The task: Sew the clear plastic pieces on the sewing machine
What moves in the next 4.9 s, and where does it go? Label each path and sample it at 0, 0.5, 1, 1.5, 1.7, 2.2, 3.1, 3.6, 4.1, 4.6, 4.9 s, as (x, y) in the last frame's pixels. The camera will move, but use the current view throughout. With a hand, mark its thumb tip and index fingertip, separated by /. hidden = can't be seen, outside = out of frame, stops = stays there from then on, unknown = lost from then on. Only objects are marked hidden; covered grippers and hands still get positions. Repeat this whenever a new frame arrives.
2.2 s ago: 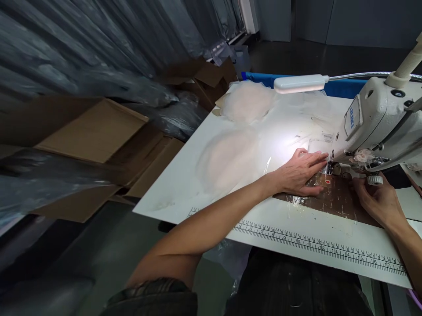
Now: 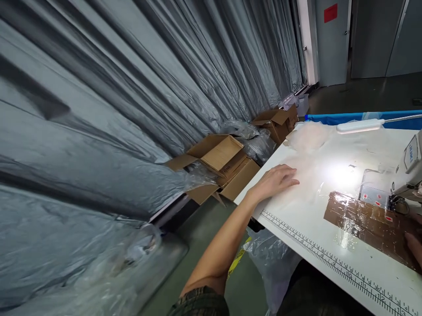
translucent plastic piece: hidden (296, 179) (324, 192) (365, 231) (367, 232) (372, 236) (370, 211) (361, 215) (352, 219) (342, 223) (322, 203)
left hand: (299, 182)/(298, 172) (297, 181)/(292, 179) (330, 191)/(324, 196) (360, 209)/(360, 201) (363, 210)/(359, 209) (375, 210)/(361, 210) (349, 184)/(349, 177) (292, 191)/(292, 173) (301, 199)/(300, 177) (288, 183)/(293, 175) (281, 168)/(284, 169)

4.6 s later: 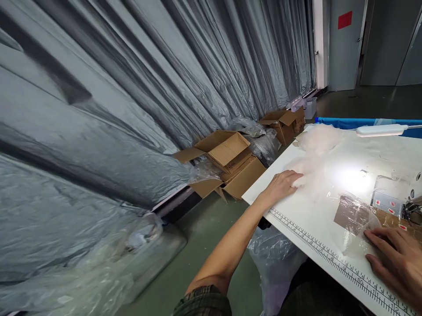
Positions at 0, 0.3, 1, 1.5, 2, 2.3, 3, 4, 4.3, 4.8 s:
translucent plastic piece: (354, 226) (333, 205) (318, 204) (306, 193) (309, 193) (306, 190) (356, 222) (420, 303) (379, 256) (389, 235)
left hand: (298, 183)/(303, 176) (292, 167)/(295, 169) (326, 217)/(335, 204) (307, 191)/(302, 199) (311, 189)/(309, 191) (305, 186)/(299, 187) (361, 230)/(355, 235) outside (378, 225)/(384, 216) (385, 214)/(393, 226)
right hand: (369, 255)/(362, 235) (333, 220)/(330, 213) (370, 245)/(357, 233) (400, 257)/(383, 241) (400, 258)/(384, 243) (399, 257)/(384, 244) (415, 250)/(399, 237) outside/(396, 228) (401, 260)/(382, 235) (420, 230)/(411, 217)

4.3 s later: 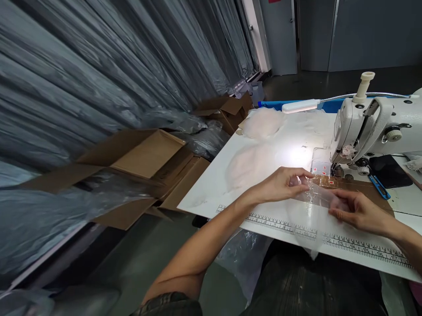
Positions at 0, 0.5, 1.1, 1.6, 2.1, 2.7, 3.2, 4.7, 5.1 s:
translucent plastic piece: (313, 212) (323, 193) (326, 193) (322, 193) (311, 186) (313, 185) (314, 183) (315, 186) (317, 186)
left hand: (310, 188)/(315, 180) (318, 179)/(325, 185) (327, 185)/(327, 188) (328, 188)/(327, 182) (322, 172)/(323, 172) (320, 202)/(319, 199) (323, 186)/(323, 187) (320, 195)/(320, 195) (321, 195)/(325, 195)
right hand: (327, 209)/(317, 195) (339, 183)/(335, 175) (342, 184)/(333, 179) (332, 186)/(332, 192) (330, 190)/(329, 191) (337, 187)/(326, 180) (342, 186)/(331, 184) (337, 191)/(324, 183) (337, 192)/(325, 184)

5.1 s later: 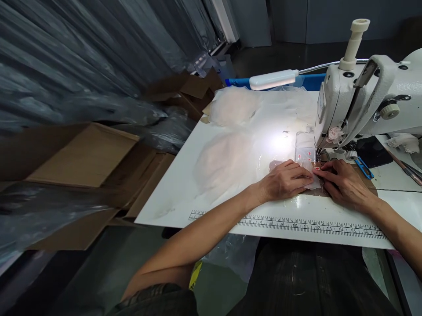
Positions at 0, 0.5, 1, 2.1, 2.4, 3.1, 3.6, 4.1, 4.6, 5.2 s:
translucent plastic piece: (303, 175) (303, 176) (304, 176) (305, 178) (305, 176) (304, 178) (304, 178) (304, 177) (306, 169) (306, 161)
left hand: (308, 184)/(311, 183) (308, 188)/(308, 186) (308, 187)/(309, 186) (309, 188)/(310, 186) (309, 187)/(309, 186) (314, 200)/(307, 178) (310, 193)/(305, 174) (311, 191)/(309, 168) (311, 177)/(312, 163) (310, 169)/(314, 153)
right hand: (324, 179)/(311, 172) (325, 178)/(311, 172) (328, 180)/(312, 176) (326, 181)/(311, 173) (329, 180)/(312, 175) (326, 187)/(312, 187) (326, 187)/(311, 187) (326, 187)/(312, 186) (326, 182)/(312, 178) (325, 176)/(313, 169)

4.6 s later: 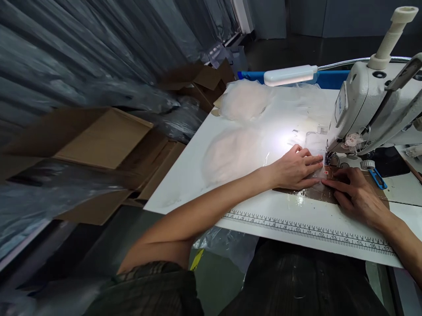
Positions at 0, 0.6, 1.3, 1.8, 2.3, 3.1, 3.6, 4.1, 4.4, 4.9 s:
translucent plastic piece: (315, 172) (315, 164) (313, 165) (313, 169) (313, 170) (313, 169) (313, 163) (312, 159) (313, 156) (313, 151)
left hand: (319, 182)/(321, 167) (318, 173)/(324, 156) (318, 174)/(325, 158) (316, 180)/(317, 179) (315, 184)/(318, 184) (316, 181)/(314, 182) (313, 183)/(318, 179) (315, 180)/(320, 171) (317, 178)/(321, 168) (317, 178)/(322, 161)
right hand: (334, 189)/(319, 183) (334, 182)/(321, 174) (333, 182)/(322, 175) (335, 182)/(322, 174) (335, 183)/(321, 174) (335, 183)/(322, 173) (333, 179)/(323, 169) (331, 176)/(324, 166) (331, 176)/(324, 167) (343, 161)/(339, 172)

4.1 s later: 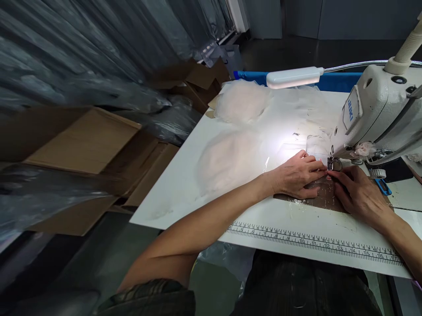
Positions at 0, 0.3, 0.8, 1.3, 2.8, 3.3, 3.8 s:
translucent plastic piece: (316, 164) (316, 160) (316, 156) (316, 152) (315, 148) (311, 147) (311, 108)
left hand: (320, 187)/(324, 177) (321, 184)/(325, 173) (322, 185)/(326, 166) (321, 185)/(327, 163) (321, 184)/(326, 159) (320, 160)/(319, 151) (323, 108)/(321, 106)
right hand: (336, 183)/(328, 172) (336, 182)/(328, 172) (349, 167)/(344, 177) unknown

